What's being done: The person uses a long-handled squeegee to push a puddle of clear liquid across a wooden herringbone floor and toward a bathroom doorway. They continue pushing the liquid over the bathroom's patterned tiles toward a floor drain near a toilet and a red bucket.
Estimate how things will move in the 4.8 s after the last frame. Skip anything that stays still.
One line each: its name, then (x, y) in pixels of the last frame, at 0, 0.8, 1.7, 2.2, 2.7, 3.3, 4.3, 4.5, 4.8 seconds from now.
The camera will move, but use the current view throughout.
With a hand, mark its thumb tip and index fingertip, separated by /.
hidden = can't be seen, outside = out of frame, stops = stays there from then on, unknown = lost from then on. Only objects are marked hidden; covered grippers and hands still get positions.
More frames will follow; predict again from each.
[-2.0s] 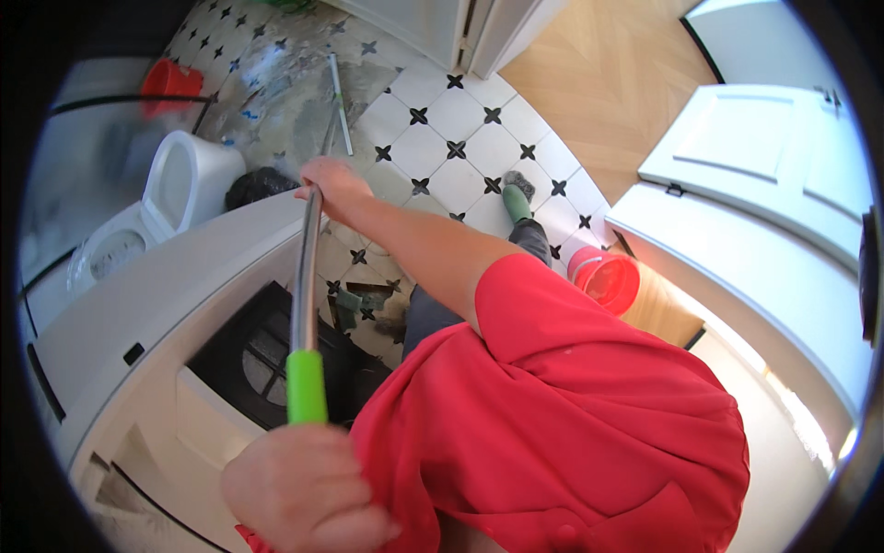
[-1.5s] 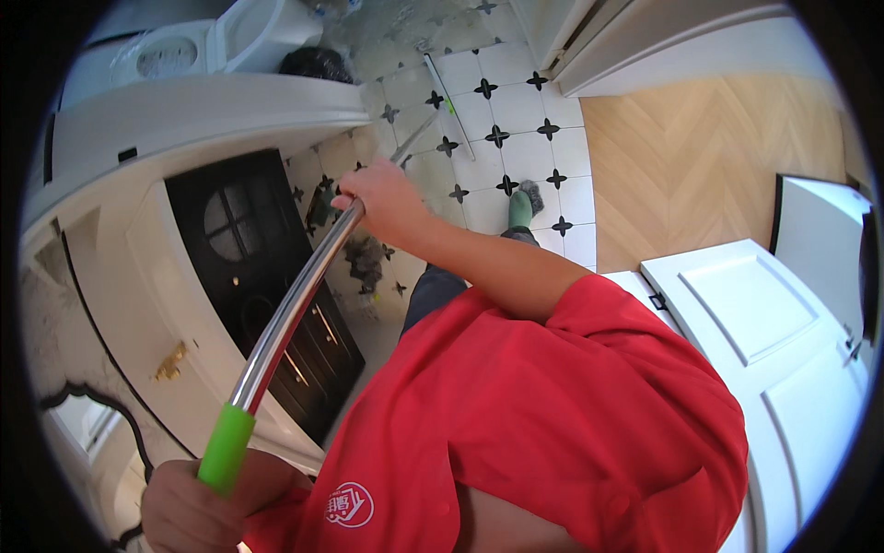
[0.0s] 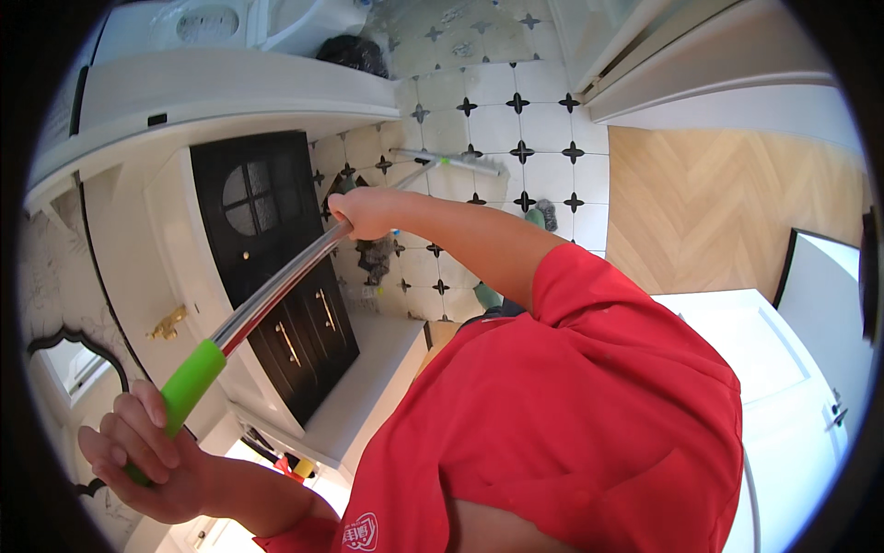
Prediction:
long-handled metal squeegee with green grip: (318, 249) (405, 236) (717, 318) (773, 281) (819, 325) (821, 310) (834, 275) (831, 284) (835, 268)
right hand: (352, 236)/(348, 219) (393, 210)/(400, 196) (691, 247)/(698, 255) (786, 260)/(784, 264) (821, 295)/(817, 294) (820, 279)/(817, 279) (829, 248)/(825, 249) (827, 253)/(824, 254) (829, 243)/(825, 245)

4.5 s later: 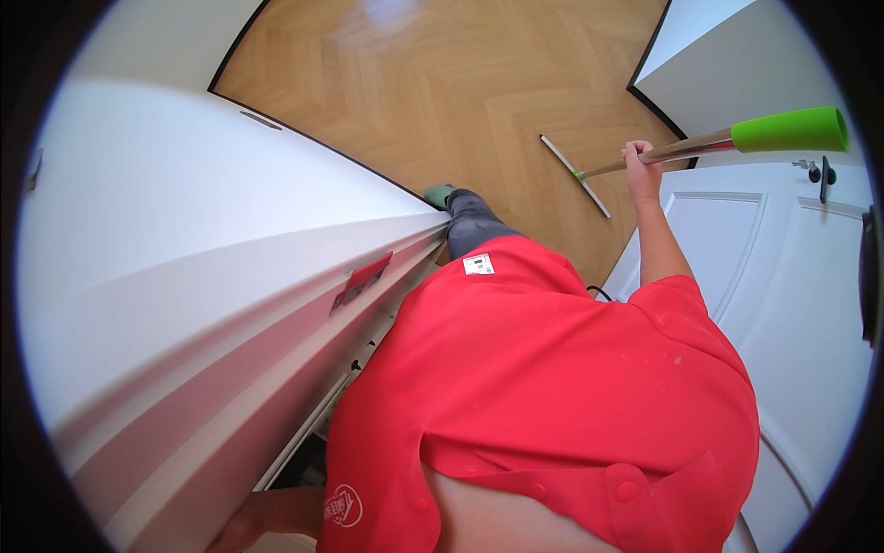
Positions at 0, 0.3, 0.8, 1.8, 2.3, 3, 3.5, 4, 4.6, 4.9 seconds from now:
long-handled metal squeegee with green grip: (666, 152) (652, 133) (668, 155) (659, 125) (662, 126) (662, 122) (679, 162) (610, 113) (542, 238) (484, 356)
left hand: (197, 546)/(178, 511) (200, 552)/(178, 518) (200, 549)/(179, 518) outside/(158, 524) outside/(170, 536) outside/(168, 525) outside/(174, 537) (175, 516)/(173, 519) outside/(253, 552) (346, 525)/(336, 524)
right hand: (627, 143)/(627, 147) (618, 132)/(619, 138) (632, 144)/(633, 150) (624, 123)/(627, 131) (628, 125)/(631, 131) (627, 119)/(630, 127) (640, 147)/(642, 151) (581, 128)/(584, 131) (523, 270)/(532, 261) (493, 367)/(492, 360)

